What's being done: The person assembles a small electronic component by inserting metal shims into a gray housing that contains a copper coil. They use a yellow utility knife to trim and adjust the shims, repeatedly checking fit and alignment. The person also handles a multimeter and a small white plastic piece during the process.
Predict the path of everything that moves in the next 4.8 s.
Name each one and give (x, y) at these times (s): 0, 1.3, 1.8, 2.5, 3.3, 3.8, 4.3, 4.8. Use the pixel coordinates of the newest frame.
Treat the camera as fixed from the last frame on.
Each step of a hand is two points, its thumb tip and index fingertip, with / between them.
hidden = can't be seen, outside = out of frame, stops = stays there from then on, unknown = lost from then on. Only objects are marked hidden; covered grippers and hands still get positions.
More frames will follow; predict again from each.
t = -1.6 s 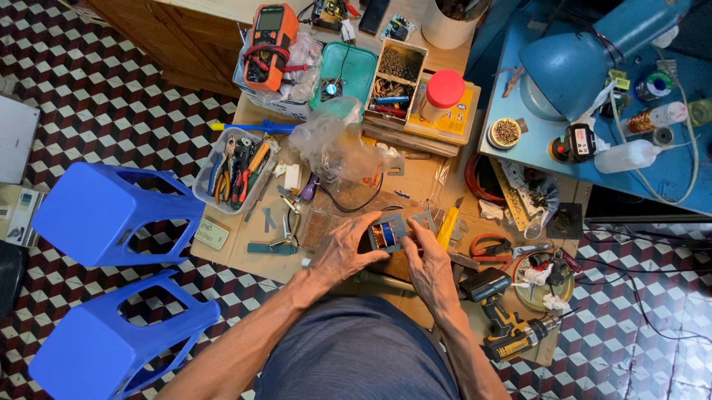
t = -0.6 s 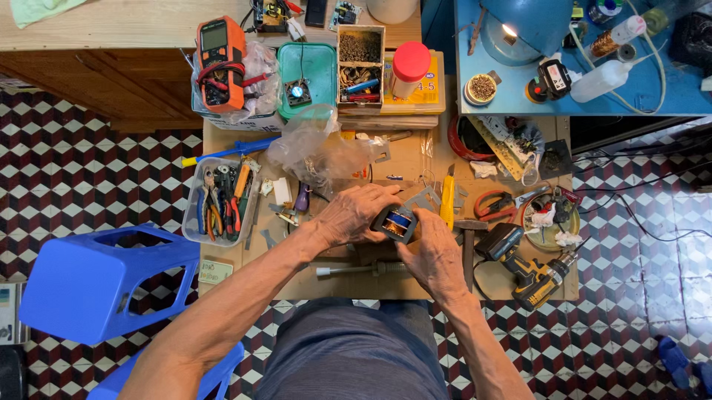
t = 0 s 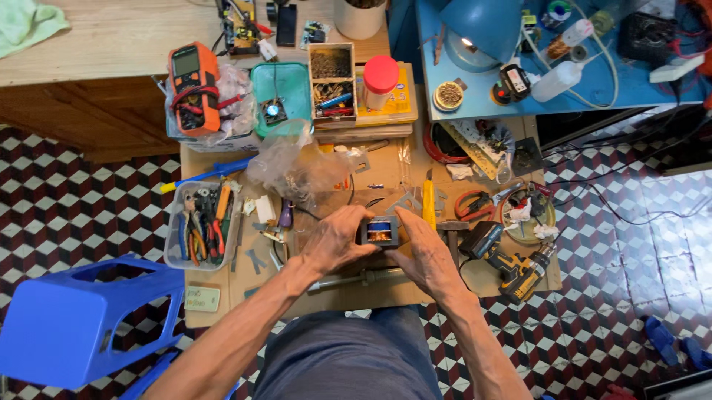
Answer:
small transformer with copper coil and gray core: (379, 231) (379, 225) (376, 227) hidden hidden (388, 220) stops
E-shaped gray metal shim: hidden (430, 201) (446, 193) (444, 196) (418, 195) (425, 196) (432, 188) (445, 183)
left hand: (375, 245)/(371, 214) (364, 245)/(377, 198) (387, 245)/(358, 213) (414, 203)/(405, 187) (410, 206)/(421, 209) (377, 218)/(368, 199) (421, 199)/(422, 166) (380, 171)/(377, 170)
right hand: (392, 254)/(404, 211) (431, 202)/(437, 191) (457, 189)/(457, 188) (465, 185)/(459, 183) (432, 197)/(426, 197) (437, 194)/(429, 192) (446, 199)/(445, 187) (454, 192)/(452, 190)

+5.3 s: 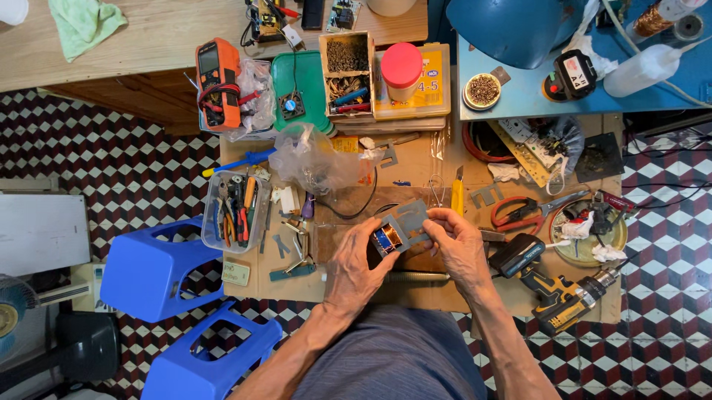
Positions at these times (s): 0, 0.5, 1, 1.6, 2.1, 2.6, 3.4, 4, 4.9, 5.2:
E-shaped gray metal shim: (412, 217) (403, 222) stops
right hand: (427, 224)/(425, 216) (418, 227)/(415, 220) (413, 225)/(408, 220) (413, 229)/(413, 223) (414, 227)/(411, 224) (413, 225)/(410, 221) (411, 229)/(413, 228) (411, 225)/(413, 226) (404, 229)/(405, 232) (403, 231)/(404, 234)

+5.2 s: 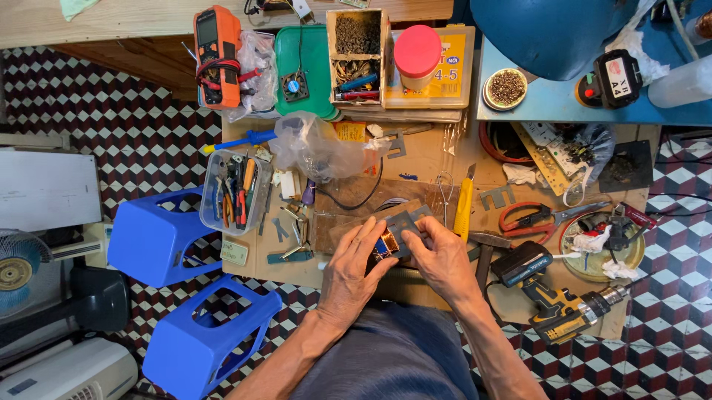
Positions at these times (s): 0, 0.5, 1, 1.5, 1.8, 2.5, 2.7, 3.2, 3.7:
left hand: (394, 263)/(381, 221) (394, 263)/(381, 221) (394, 265)/(380, 221) (392, 265)/(376, 220) (394, 265)/(377, 219) (375, 277)/(374, 206) (372, 253)/(405, 209) (379, 260)/(401, 217) (381, 260)/(400, 217)
right hand: (406, 237)/(407, 239) (406, 234)/(404, 239) (405, 240)/(409, 244) (404, 240)/(413, 247) (402, 239)/(410, 241) (395, 282)/(428, 225) (390, 270)/(422, 222) (397, 273)/(417, 222) (399, 272)/(413, 225)

